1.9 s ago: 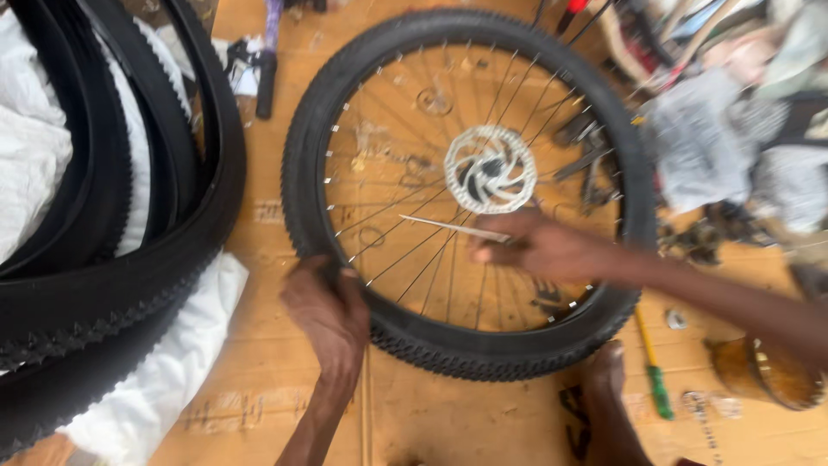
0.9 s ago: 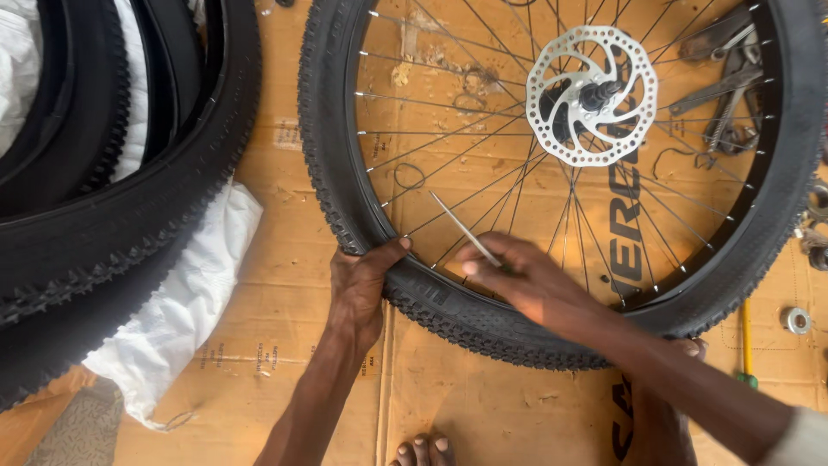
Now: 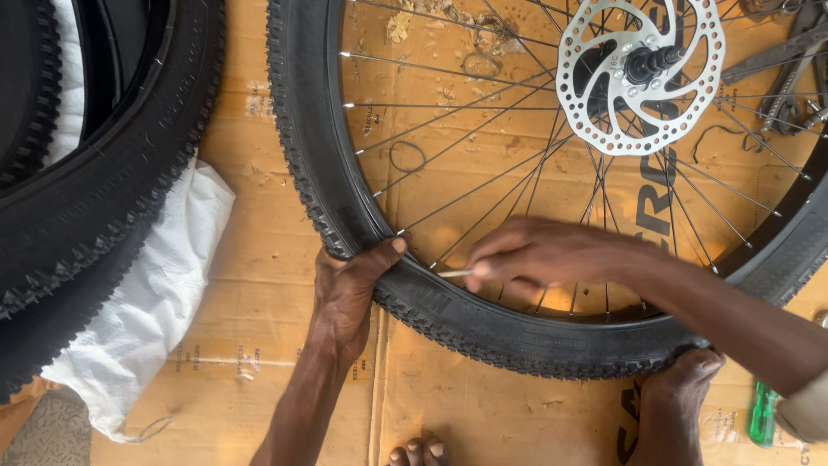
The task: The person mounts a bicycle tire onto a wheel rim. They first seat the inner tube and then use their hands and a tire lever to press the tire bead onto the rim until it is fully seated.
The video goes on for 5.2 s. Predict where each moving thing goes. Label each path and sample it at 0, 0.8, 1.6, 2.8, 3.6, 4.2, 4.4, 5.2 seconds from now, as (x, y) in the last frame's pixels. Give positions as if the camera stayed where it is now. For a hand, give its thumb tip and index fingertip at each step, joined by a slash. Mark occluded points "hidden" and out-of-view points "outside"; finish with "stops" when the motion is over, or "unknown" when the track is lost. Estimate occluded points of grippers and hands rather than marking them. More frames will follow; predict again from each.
bicycle wheel with black knobby tire and disc rotor: (595, 91) (570, 82) (570, 85) (557, 89) (558, 104) (578, 118) (585, 111) (597, 112)
green-handled screwdriver with steel shaft: (498, 271) (480, 253) (467, 259) (471, 275) (422, 347) (460, 363) (490, 295) (453, 282)
left hand: (403, 247)/(390, 239) (390, 241)/(384, 232) (382, 250)/(376, 235) (383, 247)/(377, 233) (377, 253)/(370, 242) (358, 244)/(358, 230) (340, 204)/(332, 193) (389, 227)/(371, 221)
right hand: (478, 267)/(482, 292) (472, 249)/(482, 279) (450, 276)/(448, 286) (459, 277)/(455, 300) (409, 362)/(409, 362) (473, 394)/(467, 357) (483, 313)/(479, 305) (449, 303)/(440, 284)

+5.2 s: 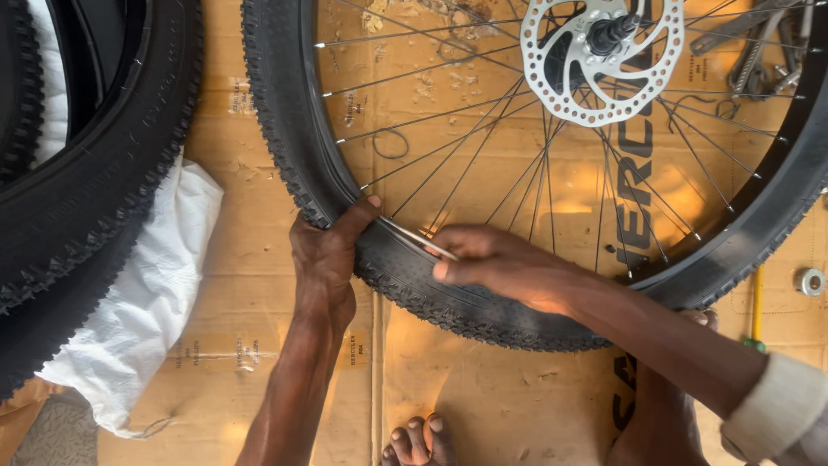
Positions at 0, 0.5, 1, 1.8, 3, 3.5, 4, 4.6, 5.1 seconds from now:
bicycle wheel with black knobby tire and disc rotor: (567, 75) (562, 69) (556, 60) (542, 58) (521, 60) (534, 71) (549, 82) (562, 78) (565, 71)
green-handled screwdriver with steel shaft: (442, 254) (474, 239) (456, 219) (442, 208) (401, 263) (393, 298) (391, 314) (461, 242) (445, 239)
left hand: (376, 201)/(359, 199) (375, 198)/(362, 195) (374, 196)/(362, 193) (368, 196)/(356, 193) (355, 207)/(347, 201) (326, 193)/(335, 186) (341, 202)/(339, 195) (345, 200)/(343, 200) (348, 195)/(352, 197)
right hand: (439, 272)/(431, 258) (481, 250)/(470, 236) (461, 227)/(448, 218) (423, 217)/(415, 212) (395, 267)/(394, 280) (377, 307)/(379, 301) (380, 304)/(362, 326) (456, 257)/(464, 261) (442, 261)/(448, 271)

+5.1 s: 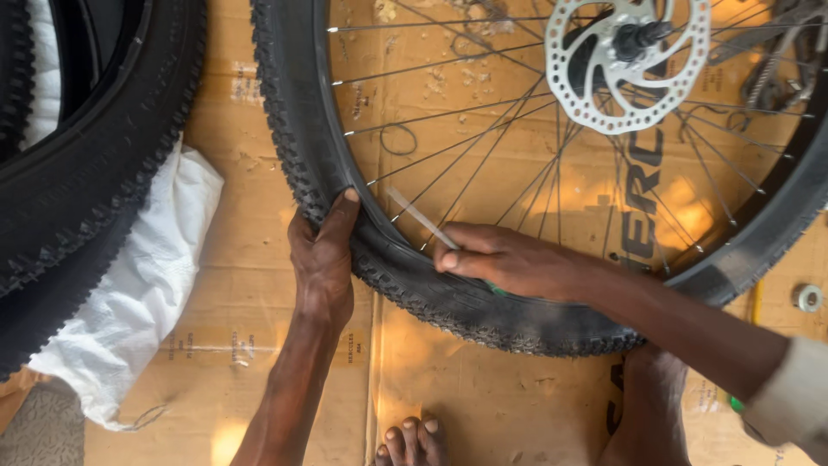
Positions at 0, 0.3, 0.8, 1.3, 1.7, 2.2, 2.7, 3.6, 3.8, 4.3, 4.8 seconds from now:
bicycle wheel with black knobby tire and disc rotor: (582, 78) (577, 77) (569, 89) (567, 87) (572, 84) (572, 80) (557, 101) (547, 93) (547, 89) (546, 88) (552, 100)
green-handled screwdriver with steel shaft: (448, 242) (489, 231) (498, 257) (487, 245) (475, 233) (443, 278) (488, 263) (485, 258) (479, 246) (448, 295) (443, 319)
right hand: (444, 265)/(449, 274) (480, 250)/(464, 247) (506, 256)/(489, 250) (495, 246)/(468, 241) (473, 241)/(457, 237) (417, 293)/(412, 284) (492, 279)/(478, 259) (487, 264)/(461, 252) (479, 250)/(462, 254) (452, 306)/(444, 302) (467, 369)/(433, 349)

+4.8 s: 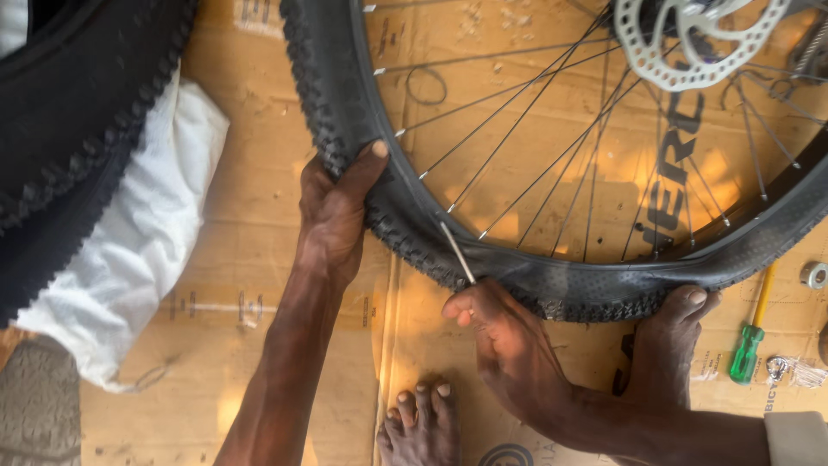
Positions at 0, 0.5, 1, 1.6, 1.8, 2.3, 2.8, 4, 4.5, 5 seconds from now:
bicycle wheel with black knobby tire and disc rotor: (634, 32) (652, 37) (643, 43) (655, 41) (645, 45) (634, 20) (658, 29) (663, 34) (635, 39) (640, 32)
green-handled screwdriver with steel shaft: (472, 281) (526, 258) (490, 298) (474, 314) (451, 292) (433, 261) (481, 259) (511, 222) (628, 205) (611, 240)
left hand: (382, 150)/(384, 148) (383, 155)/(383, 149) (388, 154)/(387, 151) (428, 228)/(411, 204) (398, 191)/(387, 176) (388, 157)/(373, 135) stops
right hand: (495, 333)/(461, 311) (525, 274)/(536, 269) (479, 316)/(473, 317) (459, 318)/(452, 327) (442, 296)/(430, 305) (405, 264)/(399, 280) (504, 290)/(498, 286) (496, 251)/(500, 258) (611, 233)/(587, 228) (620, 252)/(584, 229)

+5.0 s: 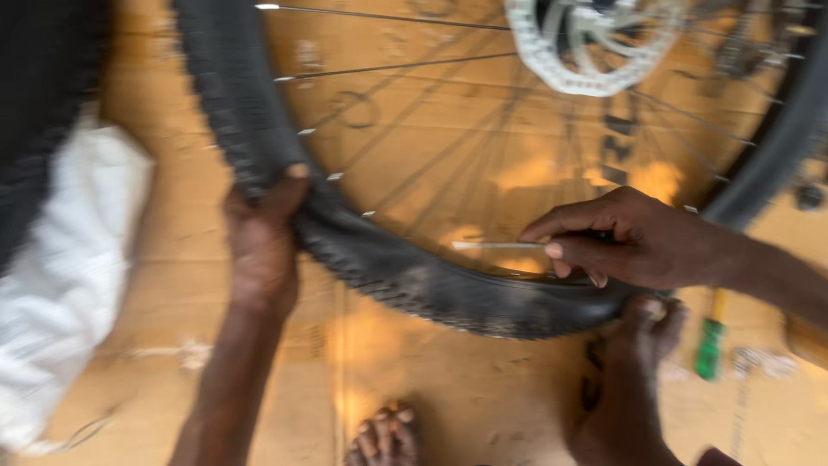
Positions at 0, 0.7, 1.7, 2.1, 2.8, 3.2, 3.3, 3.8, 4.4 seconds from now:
bicycle wheel with black knobby tire and disc rotor: (537, 36) (524, 27) (525, 21) (509, 28) (525, 25) (517, 15) (511, 20) (514, 17) (498, 14)
green-handled screwdriver with steel shaft: (543, 246) (435, 218) (431, 225) (435, 207) (444, 207) (438, 216) (443, 221) (434, 212) (439, 189)
left hand: (300, 175)/(290, 158) (294, 163)/(294, 155) (286, 161)/(289, 151) (287, 165)/(291, 154) stops
right hand: (549, 258)/(518, 236) (452, 231)/(418, 208) (427, 233)/(388, 217) (467, 198)/(406, 209) (442, 216)/(422, 205) (436, 219)/(398, 207) (438, 230)/(411, 215) (440, 220)/(393, 207) (408, 207)/(385, 199)

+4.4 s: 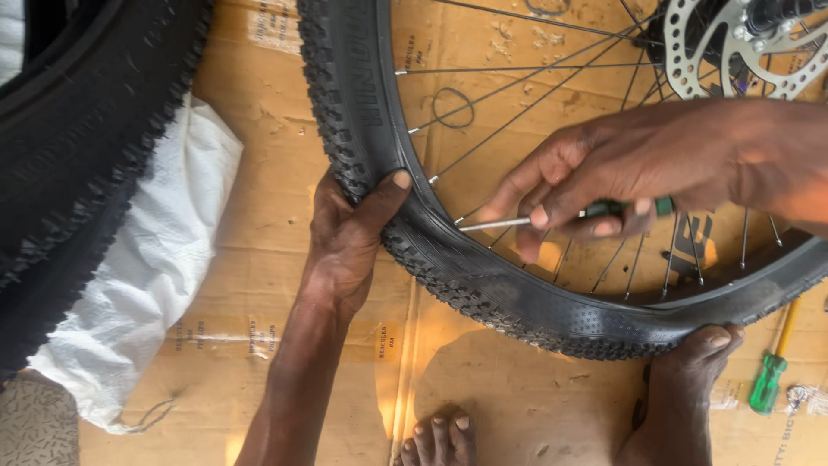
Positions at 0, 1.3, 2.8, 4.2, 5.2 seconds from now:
bicycle wheel with black knobby tire and disc rotor: (686, 41) (694, 76) (648, 85) (644, 102) (672, 94)
green-handled screwdriver with steel shaft: (563, 216) (544, 322) (687, 291) (648, 421) (680, 418)
left hand: (408, 177)/(401, 155) (414, 205)/(401, 175) (420, 151)/(412, 145) (413, 158)/(394, 141) (413, 157)/(394, 138)
right hand: (532, 233)/(492, 216) (558, 349)/(536, 316) (694, 315)/(700, 283) (625, 399)/(618, 405) (626, 428)/(632, 447)

